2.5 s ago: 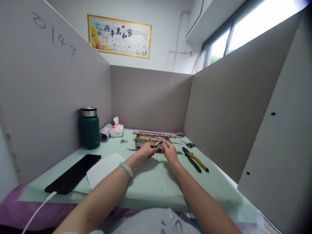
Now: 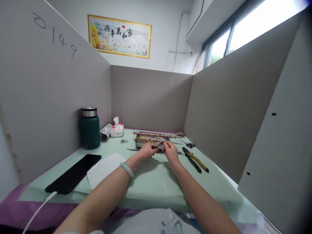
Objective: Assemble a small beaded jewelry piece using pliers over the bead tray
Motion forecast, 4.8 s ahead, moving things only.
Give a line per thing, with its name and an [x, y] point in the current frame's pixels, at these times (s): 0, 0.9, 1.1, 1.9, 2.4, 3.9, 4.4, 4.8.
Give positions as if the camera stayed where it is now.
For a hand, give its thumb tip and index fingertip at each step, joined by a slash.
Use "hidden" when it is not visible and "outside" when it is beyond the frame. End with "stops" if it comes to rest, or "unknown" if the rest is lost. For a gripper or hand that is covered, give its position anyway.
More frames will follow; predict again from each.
right hand: [164, 142]/[162, 146] [165, 143]/[163, 147] [165, 144]/[163, 147] [164, 144]/[164, 148] [165, 144]/[163, 147] [161, 146]/[160, 151] stops

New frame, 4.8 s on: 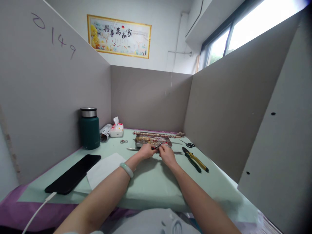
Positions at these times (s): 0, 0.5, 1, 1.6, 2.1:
left hand: [159, 150]/[156, 154] [157, 151]/[157, 153] [156, 150]/[156, 151] [155, 149]/[155, 151] [155, 149]/[155, 148]

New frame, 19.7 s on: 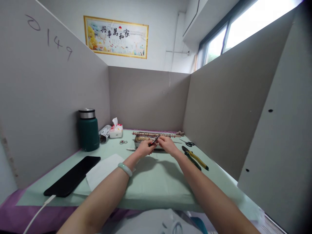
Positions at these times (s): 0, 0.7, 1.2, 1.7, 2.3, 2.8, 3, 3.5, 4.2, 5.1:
left hand: [156, 146]/[155, 148] [155, 150]/[155, 152] [154, 150]/[153, 151] [154, 150]/[152, 151] [157, 152]/[156, 155] [154, 150]/[152, 152] [154, 151]/[152, 154] [156, 153]/[154, 156] [158, 150]/[155, 153] [155, 149]/[155, 152]

